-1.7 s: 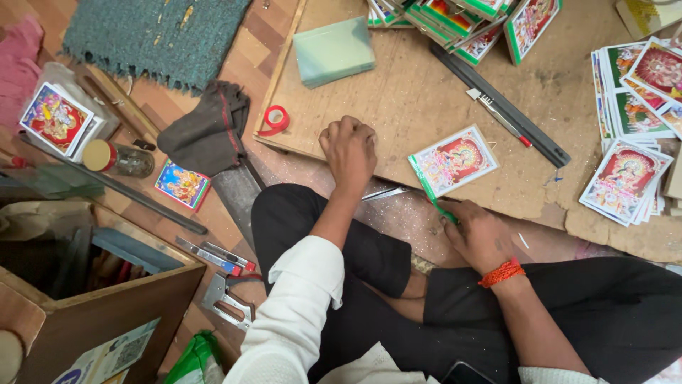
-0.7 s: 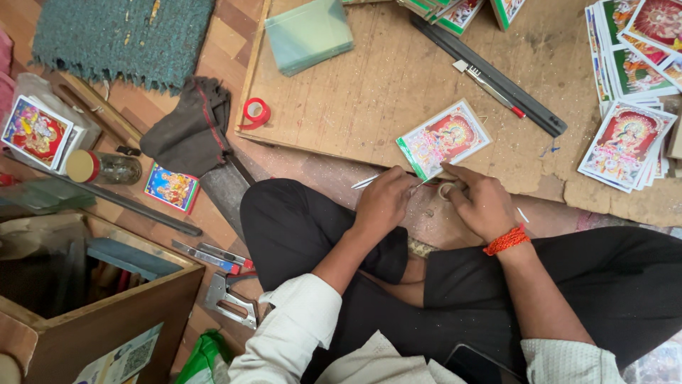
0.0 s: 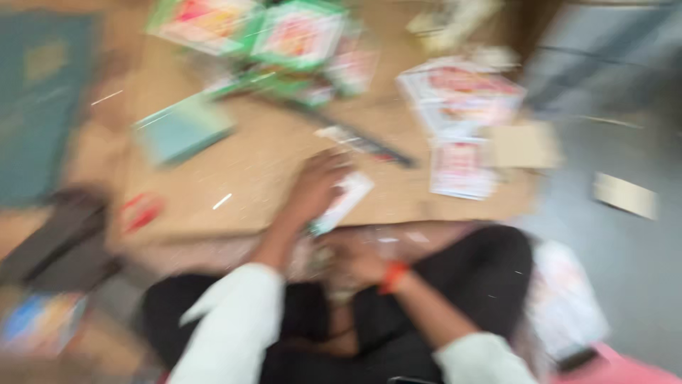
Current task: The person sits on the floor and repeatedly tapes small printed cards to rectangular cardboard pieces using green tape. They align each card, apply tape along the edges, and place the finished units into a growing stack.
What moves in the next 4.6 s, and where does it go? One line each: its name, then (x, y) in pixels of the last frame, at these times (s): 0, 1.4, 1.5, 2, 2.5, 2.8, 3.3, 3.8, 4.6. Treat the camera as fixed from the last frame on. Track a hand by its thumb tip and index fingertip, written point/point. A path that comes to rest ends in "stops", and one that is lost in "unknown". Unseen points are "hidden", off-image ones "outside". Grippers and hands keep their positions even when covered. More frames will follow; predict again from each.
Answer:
first deity card on cardboard backing, with green tape: (341, 201) (355, 198) stops
green tape roll: hidden (363, 222) (363, 223) (367, 226) (361, 237) (363, 237) (373, 253) hidden hidden
left hand: (339, 190)/(349, 168) (367, 239)/(362, 230) (363, 236)/(360, 228) (355, 235)/(354, 228) (345, 240)/(355, 241) (353, 245)/(353, 243) (321, 214)/(315, 214) stops
right hand: (327, 256)/(312, 239) (369, 218)/(360, 209) (370, 220)/(363, 209) (366, 231)/(368, 215) (371, 242)/(369, 234) (366, 244)/(365, 239) (369, 256)/(371, 249) (371, 257)/(364, 245) (368, 256)/(362, 246)

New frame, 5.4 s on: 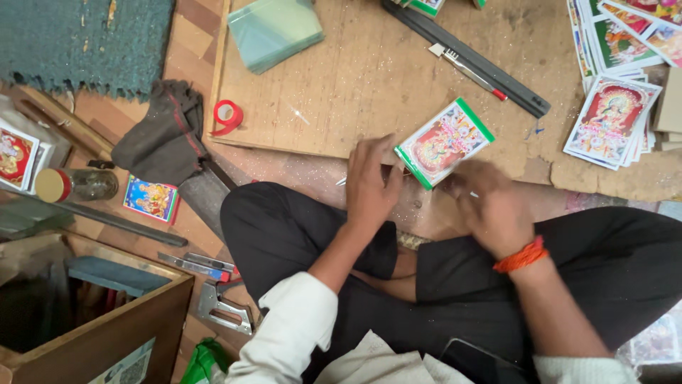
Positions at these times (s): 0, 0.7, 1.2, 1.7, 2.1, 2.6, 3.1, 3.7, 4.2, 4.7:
first deity card on cardboard backing, with green tape: (444, 143) (439, 147) (439, 139) (443, 141) (445, 146) (447, 146) (429, 132) stops
green tape roll: hidden hidden hidden hidden hidden hidden (405, 173) (418, 180) (422, 188) (428, 188)
left hand: (396, 171)/(392, 141) (417, 200)/(414, 164) (408, 185)/(415, 162) (428, 176)/(400, 143) (402, 147)/(401, 146) (434, 198)/(400, 139) (353, 128)/(347, 115) (393, 185)/(403, 169) (397, 187)/(410, 172) (395, 188)/(405, 175)
right hand: (460, 196)/(457, 164) (438, 160)/(465, 98) (410, 208)/(409, 146) (434, 200)/(423, 131) (450, 194)/(429, 142) (455, 180)/(436, 153) (432, 169)/(423, 143) (407, 186)/(431, 143) (419, 188)/(427, 141) (432, 190)/(428, 145)

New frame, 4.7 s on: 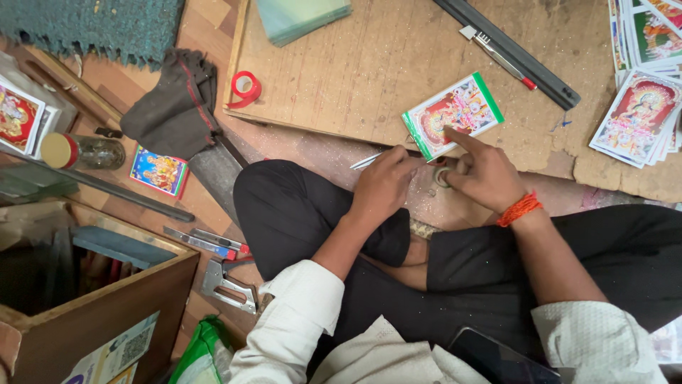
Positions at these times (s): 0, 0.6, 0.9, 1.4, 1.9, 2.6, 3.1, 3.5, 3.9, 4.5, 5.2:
green tape roll: (443, 176) (515, 143) (513, 143) (510, 143) stops
plain rectangular cardboard piece: hidden hidden hidden outside outside outside outside (468, 129) (453, 126) stops
second deity card, red with white border: (636, 117) (636, 117) (636, 117) (636, 117) (636, 117) (636, 117) (636, 117) (636, 117) (636, 117) (636, 117) outside
left hand: (411, 175)/(422, 162) (418, 161)/(428, 128) (413, 149)/(421, 125) (411, 146)/(420, 119) (435, 153)/(429, 101) (394, 96)/(386, 62) (348, 173)/(345, 157) (369, 211)/(363, 195) (376, 219)/(373, 202) (389, 203)/(391, 186) (392, 192)/(393, 170)
right hand: (448, 179)/(447, 132) (522, 141)/(524, 125) (495, 147)/(485, 117) (467, 170)/(488, 110) (495, 165)/(502, 129) (666, 133)/outside (677, 106)/outside (462, 160)/(484, 102) (508, 112)/(536, 62) (536, 97)/(551, 54) (670, 77)/outside

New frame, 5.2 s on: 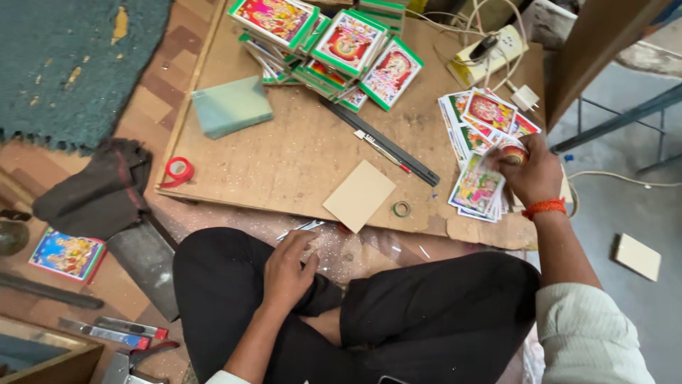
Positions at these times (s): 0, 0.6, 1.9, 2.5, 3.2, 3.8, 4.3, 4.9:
green tape roll: (401, 209) (401, 209) (401, 209) (401, 209) (401, 209) (401, 209) (402, 211) (362, 232)
second deity card, red with white border: (508, 154) (359, 195) (358, 187) stops
left hand: (315, 256)/(315, 235) (337, 222)/(326, 204) (332, 204)/(322, 187) (334, 202)/(324, 186) (334, 202)/(324, 186) (334, 202)/(323, 186) (313, 205)/(307, 190) (359, 245)/(356, 233)
right hand: (495, 162)/(520, 147) (364, 195)/(387, 155) (391, 192)/(396, 184) (393, 188)/(398, 183) (393, 187)/(396, 183) (392, 188)/(396, 183) (406, 213)/(411, 204) (367, 241)/(374, 231)

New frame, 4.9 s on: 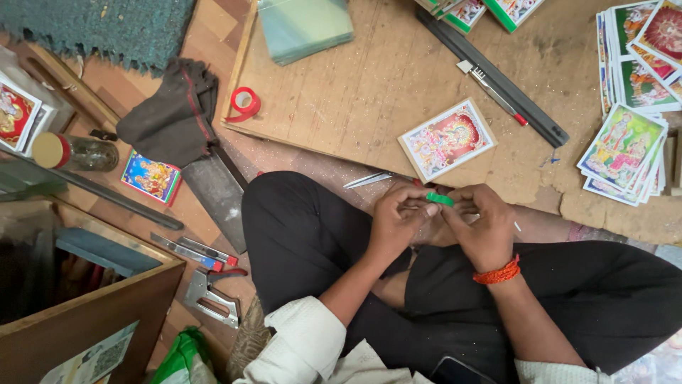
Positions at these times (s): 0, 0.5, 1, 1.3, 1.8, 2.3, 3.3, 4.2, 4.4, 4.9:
green tape roll: (442, 199) (443, 207) (441, 205) (441, 206) (439, 205) (437, 204) (442, 200) (442, 195) (447, 191) (410, 211)
small thin cutting blade: hidden hidden hidden hidden hidden hidden (383, 126) (417, 185) hidden hidden
left hand: (433, 209)/(432, 195) (394, 146)/(391, 144) (400, 143)/(396, 141) (401, 143)/(397, 140) (403, 146)/(397, 127) (418, 167)/(401, 136) (372, 139)/(371, 134) (406, 194)/(414, 185) (404, 193)/(412, 184) (451, 141)/(475, 111)
right hand: (445, 207)/(456, 196) (435, 212)/(439, 204) (435, 212)/(432, 189) (435, 212)/(430, 187) (434, 211)/(427, 186) (435, 211)/(427, 187) (432, 202)/(445, 162) (447, 196)/(449, 159) (451, 191)/(448, 162) (415, 210)/(409, 195)

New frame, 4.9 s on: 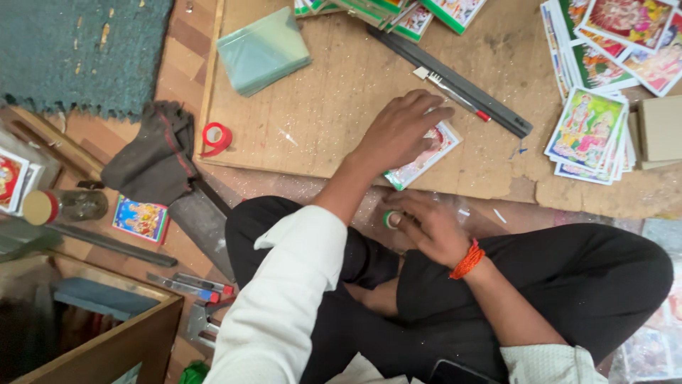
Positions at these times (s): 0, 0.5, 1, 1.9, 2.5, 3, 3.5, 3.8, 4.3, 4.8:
green tape roll: (392, 219) (450, 183) (469, 173) (433, 195) (429, 224) (433, 226) (429, 227) (429, 222) hidden hidden
plain rectangular cardboard piece: (421, 149) (389, 159) (435, 161) stops
second deity card, red with white border: (421, 149) (389, 159) (435, 161) stops
left hand: (424, 144)/(441, 113) (383, 139)/(357, 115) (392, 172)/(382, 151) (424, 206)/(421, 194) (404, 191)/(399, 190) (393, 164)/(388, 163) (392, 163)/(387, 162) (392, 164)/(387, 158) (403, 195)/(387, 156) (408, 194)/(389, 156)
right hand: (397, 217)/(389, 203) (457, 179)/(447, 172) (476, 171)/(472, 161) (433, 201)/(438, 183) (424, 223)/(426, 215) (427, 228)/(422, 209) (421, 229)/(419, 213) (423, 228)/(425, 213) (442, 187)/(470, 137) (410, 218)/(414, 163)

